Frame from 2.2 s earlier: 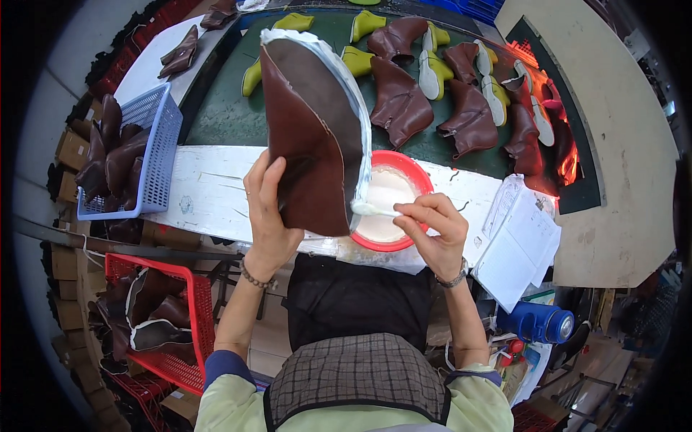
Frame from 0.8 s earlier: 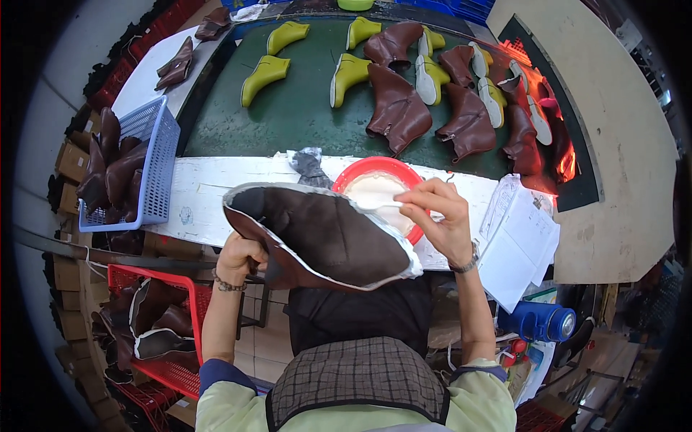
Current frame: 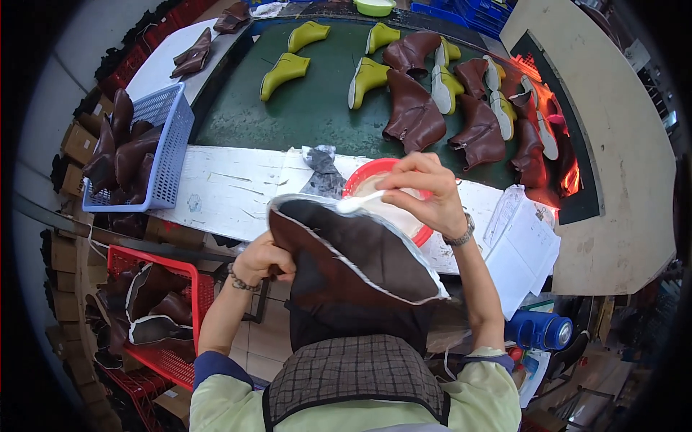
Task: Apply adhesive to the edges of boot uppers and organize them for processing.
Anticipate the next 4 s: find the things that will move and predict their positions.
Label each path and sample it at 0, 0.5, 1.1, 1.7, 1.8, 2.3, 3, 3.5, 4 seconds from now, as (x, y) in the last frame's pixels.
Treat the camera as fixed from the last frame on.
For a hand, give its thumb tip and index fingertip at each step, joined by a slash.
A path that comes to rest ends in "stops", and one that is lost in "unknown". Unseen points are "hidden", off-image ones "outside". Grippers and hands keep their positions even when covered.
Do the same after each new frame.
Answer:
white glue brush: (365, 200) (457, 186) (458, 196) (453, 190) (452, 189) (392, 193) (430, 201) (424, 210) (422, 202)
brown leather boot upper: (346, 254) (288, 172) (342, 53) stops
brown leather boot upper: (136, 157) (136, 157) (136, 157) (130, 143) (128, 132) (217, 135) (237, 192) (249, 201) (261, 199)
left hand: (288, 269)/(312, 248) (257, 208)/(267, 179) (306, 69)/(299, 44) (113, 162)/(109, 149) (99, 161)/(100, 146) (204, 147)/(204, 150) (247, 125)/(252, 132) (244, 172)/(234, 128) (257, 192)/(253, 164)
right hand: (386, 199)/(383, 188) (453, 197)/(450, 195) (459, 205)/(456, 205) (453, 204)/(449, 202) (454, 202)/(449, 201) (404, 196)/(408, 197) (443, 213)/(450, 197) (434, 222)/(443, 211) (430, 217)/(438, 206)

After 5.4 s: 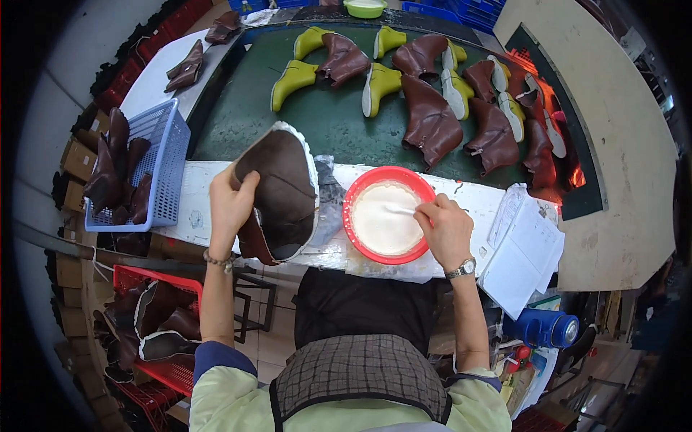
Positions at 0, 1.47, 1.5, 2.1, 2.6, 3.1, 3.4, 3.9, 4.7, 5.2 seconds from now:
white glue brush: (404, 212) (429, 222) (429, 219) (397, 215) (379, 243) (431, 187) (381, 239) (390, 206) (386, 205) (381, 202)
brown leather boot upper: (277, 194) (269, 177) (274, 177) (327, 158) (345, 140) (341, 167) (318, 144) (318, 135) (320, 240) (330, 247)
left hand: (254, 175)/(254, 163) (272, 239)/(231, 185) (277, 242)/(233, 188) (320, 237)/(270, 187) (313, 207)/(297, 198) (317, 245)/(286, 201) (317, 219)/(293, 195) (296, 207)/(280, 172) (253, 235)/(279, 209) (261, 229)/(290, 206)
right hand: (419, 216)/(423, 213) (442, 229)/(447, 225) (441, 229)/(446, 225) (411, 227)/(413, 213) (398, 252)/(396, 241) (439, 200)/(445, 186) (399, 247)/(403, 234) (411, 224)/(412, 216) (407, 210)/(408, 200) (402, 202)/(401, 189)

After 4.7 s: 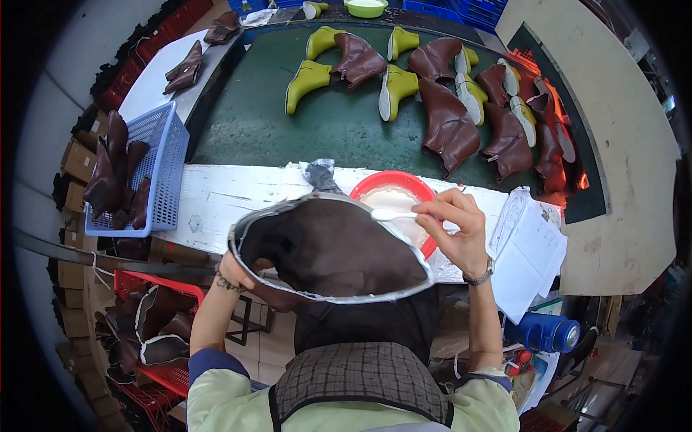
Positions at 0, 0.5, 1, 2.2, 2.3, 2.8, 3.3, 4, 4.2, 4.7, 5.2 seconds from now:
white glue brush: (398, 215) (393, 212) (473, 192) (473, 195) (473, 195) (469, 192) (471, 189) (411, 211) (401, 214) (405, 213) (433, 218)
brown leather boot upper: (330, 251) (339, 258) (282, 159) (317, 117) stops
brown leather boot upper: (140, 202) (140, 202) (140, 202) (145, 204) (146, 199) (119, 168) (197, 156) (256, 178) (232, 163) (246, 205) (245, 205)
left hand: (259, 245)/(286, 217) (268, 238)/(297, 214) (248, 189)/(264, 161) (138, 195)/(127, 174) (155, 214)/(147, 187) (98, 170)/(95, 155) (191, 152)/(180, 140) (229, 172)/(228, 163) (199, 158)/(193, 153) (280, 228)/(287, 219) (254, 182)/(247, 164)
right hand: (419, 221)/(421, 210) (414, 212)/(414, 199) (470, 203)/(464, 203) (476, 208)/(471, 206) (474, 208)/(469, 207) (469, 205)/(465, 205) (471, 203)/(466, 202) (432, 218)/(432, 211) (410, 222)/(412, 217) (414, 219)/(419, 219) (448, 229)/(451, 224)

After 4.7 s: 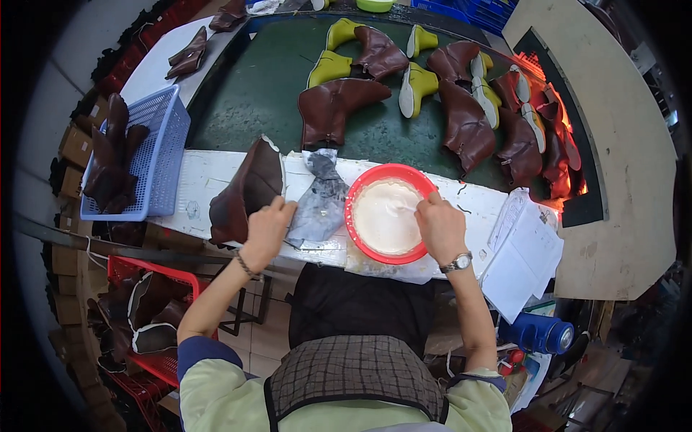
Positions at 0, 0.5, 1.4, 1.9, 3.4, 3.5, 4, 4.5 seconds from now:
white glue brush: (411, 208) (439, 215) (371, 225) (424, 211) (360, 251) (364, 243) (396, 204) (376, 207)
brown leather boot upper: (249, 192) (247, 192) (301, 204) (274, 190) (333, 150) (330, 154) (296, 225) (328, 243)
left hand: (283, 217)/(290, 209) (259, 169)/(252, 150) (288, 186)/(284, 171) (270, 234)/(247, 181) (301, 201)/(284, 189) (297, 201)/(293, 184) (252, 240)/(252, 224) (281, 250)/(290, 234)
right hand: (420, 215)/(424, 215) (453, 226)/(456, 222) (390, 233)/(391, 220) (438, 219)/(441, 215) (380, 258)/(382, 249) (387, 248)/(389, 239) (413, 216)/(419, 206) (399, 212)/(402, 201)

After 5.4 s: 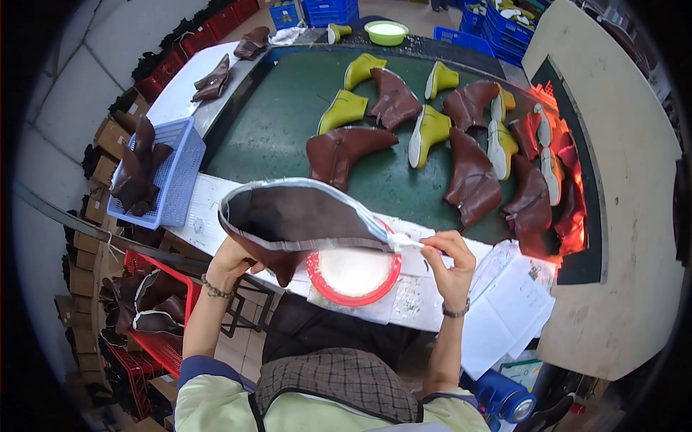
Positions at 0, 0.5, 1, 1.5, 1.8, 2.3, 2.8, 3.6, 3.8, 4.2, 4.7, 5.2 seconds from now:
white glue brush: (413, 244) (434, 254) (444, 259) (453, 241) (447, 240) (425, 237) (385, 267) (339, 264) (363, 256) (389, 258) (351, 249) (336, 259)
brown leather boot upper: (343, 152) (343, 152) (352, 162) (360, 158) stops
brown leather boot upper: (301, 221) (280, 104) (297, 104) stops
brown leather boot upper: (158, 323) (158, 323) (158, 323) (158, 323) (163, 324) (198, 250) (269, 254) (274, 251) (251, 220) (256, 221) (279, 219) (295, 207)
left hand: (264, 249)/(269, 224) (277, 129)/(280, 128) (331, 146)/(320, 155) (157, 274)/(139, 266) (168, 320)/(158, 322) (192, 242)/(177, 218) (263, 239)/(270, 229) (266, 228)/(270, 213) (250, 199)/(236, 180) (259, 266)/(238, 214) (265, 266)/(245, 227) (282, 263)/(255, 220)
right hand: (423, 249)/(426, 241) (433, 265)/(428, 263) (448, 266)/(441, 265) (451, 251)/(446, 248) (443, 253)/(438, 254) (430, 255)/(429, 249) (395, 274)/(400, 272) (355, 275)/(356, 265) (374, 258)/(378, 256) (397, 271)/(403, 266) (368, 262)/(371, 255) (355, 270)/(355, 260)

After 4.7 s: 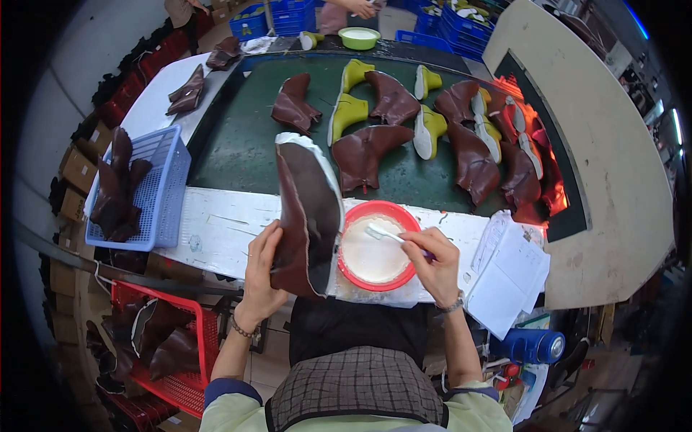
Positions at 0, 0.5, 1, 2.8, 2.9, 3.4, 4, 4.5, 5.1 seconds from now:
white glue brush: (389, 234) (382, 244) (379, 247) (388, 235) (407, 225) (444, 214) (446, 215) (442, 220) (437, 218)
brown leather boot upper: (364, 154) (364, 154) (364, 154) (364, 154) (364, 154) (364, 154) (386, 157) stops
brown leather boot upper: (308, 216) (332, 198) (321, 191) (294, 258) (276, 239) (265, 141) (280, 152) stops
brown leather boot upper: (112, 205) (112, 205) (112, 205) (112, 205) (112, 205) (112, 205) (112, 205) (115, 184) (112, 179)
left hand: (295, 271)/(277, 227) (321, 260)/(295, 215) (287, 247)/(292, 209) (228, 258)/(244, 240) (232, 294)/(239, 268) (256, 165)/(252, 157) (375, 185)/(365, 164) (111, 202)/(101, 189) (106, 205)/(103, 204)
right hand: (408, 243)/(410, 236) (402, 252)/(402, 241) (398, 261)/(397, 255) (399, 238)/(398, 231) (412, 235)/(411, 231) (445, 225)/(442, 225) (445, 226)/(446, 223) (442, 230)/(442, 229) (436, 230)/(436, 230)

